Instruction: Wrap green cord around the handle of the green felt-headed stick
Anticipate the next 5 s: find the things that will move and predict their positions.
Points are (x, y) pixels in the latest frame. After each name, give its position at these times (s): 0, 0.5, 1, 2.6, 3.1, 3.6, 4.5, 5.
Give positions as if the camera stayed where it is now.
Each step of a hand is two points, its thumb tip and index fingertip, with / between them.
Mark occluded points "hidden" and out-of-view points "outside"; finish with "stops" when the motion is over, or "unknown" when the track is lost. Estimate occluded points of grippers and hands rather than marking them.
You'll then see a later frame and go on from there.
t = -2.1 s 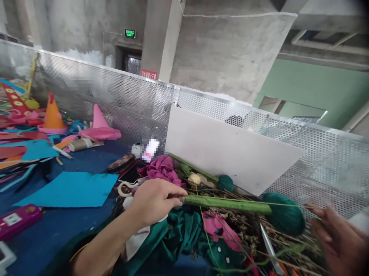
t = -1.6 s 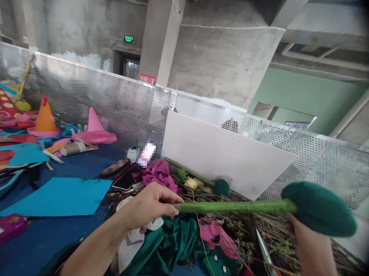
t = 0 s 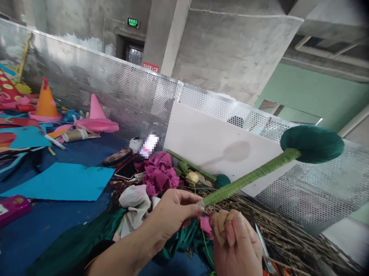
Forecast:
green felt-headed stick: (265, 170) (264, 183) (259, 211) (243, 200) (245, 215) (271, 169) (262, 166) (267, 171)
thin green cord: (206, 230) (207, 230) (211, 240) (241, 203) (241, 205) (223, 201) (207, 226) (206, 232)
left hand: (210, 208)/(205, 205) (202, 212)/(204, 207) (201, 217)/(203, 219) (185, 195)/(190, 189) (177, 201)/(183, 195) (190, 198)/(193, 191) (205, 201)/(203, 198) (210, 214)/(206, 207)
right hand: (239, 220)/(232, 249) (229, 217)/(222, 247) (226, 203)/(213, 220) (312, 209)/(309, 226) (305, 211)/(303, 211) (257, 205)/(262, 219) (242, 232)/(215, 242) (231, 218)/(225, 246)

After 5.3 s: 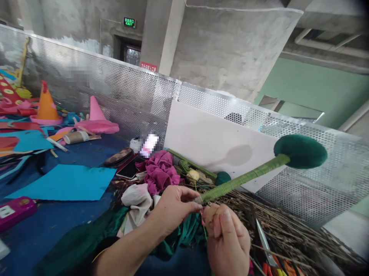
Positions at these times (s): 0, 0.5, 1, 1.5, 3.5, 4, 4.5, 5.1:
green felt-headed stick: (259, 171) (256, 202) (262, 218) (264, 223) (264, 160) (262, 166) (254, 182) (260, 212)
thin green cord: (205, 227) (211, 236) (214, 237) (216, 238) (198, 213) (200, 217) (202, 221) (212, 229)
left hand: (202, 209)/(203, 201) (200, 213)/(203, 216) (197, 217)/(203, 219) (205, 214)/(212, 216) (195, 199)/(197, 190) (198, 206)/(201, 196) (195, 206)/(198, 198) (199, 214)/(198, 221)
right hand: (225, 211)/(218, 241) (219, 200)/(207, 212) (216, 193)/(206, 201) (213, 192)/(206, 203) (197, 210)/(192, 223) unknown

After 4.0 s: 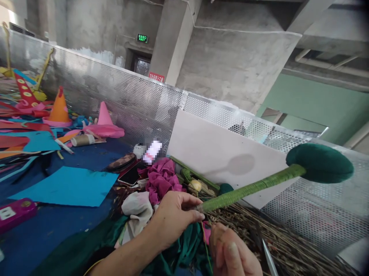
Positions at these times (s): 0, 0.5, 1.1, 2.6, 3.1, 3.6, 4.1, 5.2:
green felt-headed stick: (271, 181) (262, 198) (269, 232) (265, 236) (261, 234) (288, 197) (262, 168) hidden
thin green cord: (206, 233) (209, 238) (219, 248) (221, 238) (226, 228) (229, 223) (204, 225) (207, 235)
left hand: (203, 220)/(206, 210) (199, 220)/(202, 211) (203, 229)/(202, 237) (204, 221)/(210, 221) (186, 214)/(193, 210) (200, 219)/(202, 214) (200, 207)/(201, 201) unknown

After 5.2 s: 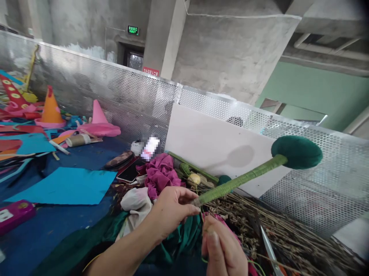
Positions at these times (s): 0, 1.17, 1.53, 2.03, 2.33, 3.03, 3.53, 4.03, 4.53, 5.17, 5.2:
green felt-headed stick: hidden (262, 222) (267, 227) (264, 224) (238, 202) (288, 197) (258, 156) (252, 164) (250, 168) (254, 199) (254, 200)
thin green cord: (204, 226) (213, 240) (215, 241) (215, 235) (243, 196) (236, 212) (203, 224) (205, 229) (204, 221) (211, 238) (211, 239)
right hand: (211, 232)/(204, 258) (220, 199)/(208, 206) (220, 195)/(210, 203) (229, 194)/(224, 211) (299, 195)/(301, 214) (261, 197)/(266, 208) (203, 209)/(200, 220) (225, 212)/(219, 238) (212, 223)/(204, 245) (214, 212)/(205, 223) (213, 212)/(205, 223)

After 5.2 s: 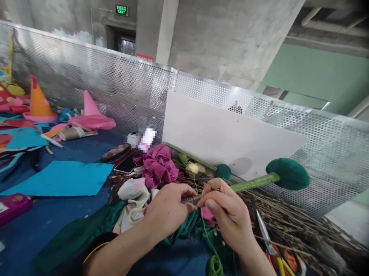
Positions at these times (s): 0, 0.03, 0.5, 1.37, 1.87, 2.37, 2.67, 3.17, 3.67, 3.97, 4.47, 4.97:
green felt-headed stick: (249, 185) (249, 186) (255, 200) (250, 202) (235, 181) (270, 200) (279, 153) (245, 140) (252, 153) (248, 151) (243, 167) (251, 193)
thin green cord: (204, 224) (204, 224) (207, 225) (207, 213) (241, 180) (242, 187) (223, 199) (196, 202) (199, 213) (199, 208) (198, 221) (205, 229)
left hand: (195, 207)/(199, 201) (196, 207)/(199, 202) (191, 209)/(197, 208) (187, 195)/(198, 195) (172, 180)/(178, 174) (176, 197)/(185, 194) (193, 198)/(196, 186) (194, 190)/(194, 181) (198, 200)/(197, 189) (200, 198)/(197, 187) (193, 201)/(198, 190) (192, 208)/(198, 207)
right hand: (208, 199)/(199, 209) (207, 199)/(199, 210) (207, 189)/(201, 202) (224, 191)/(226, 206) (313, 184)/(310, 187) (291, 179)/(285, 180) (253, 177)/(249, 180) (210, 201)/(203, 214) (208, 209)/(203, 230) (205, 212)/(201, 231) (209, 203)/(197, 211) (207, 193)/(197, 200)

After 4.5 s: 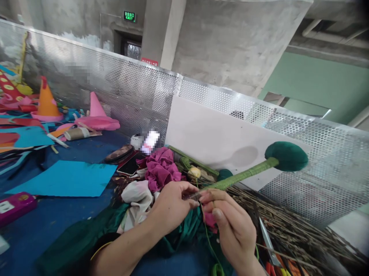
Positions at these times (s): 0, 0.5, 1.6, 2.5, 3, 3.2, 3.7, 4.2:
green felt-headed stick: (248, 173) (256, 199) (266, 218) (244, 205) (264, 155) (255, 147) (244, 150) hidden
thin green cord: (205, 226) (211, 234) (216, 236) (244, 193) (226, 200) (204, 204) (201, 205) (206, 218)
left hand: (197, 206)/(202, 195) (196, 213)/(202, 212) (202, 210)/(212, 211) (180, 195)/(188, 189) (191, 194)/(194, 185) (196, 194)/(197, 185) (202, 196)/(199, 189) unknown
right hand: (216, 208)/(204, 216) (213, 199)/(202, 205) (213, 189)/(208, 203) (306, 192)/(302, 200) (259, 188)/(260, 193) (224, 187)/(218, 178) (222, 210)/(208, 223) (217, 213)/(207, 223)

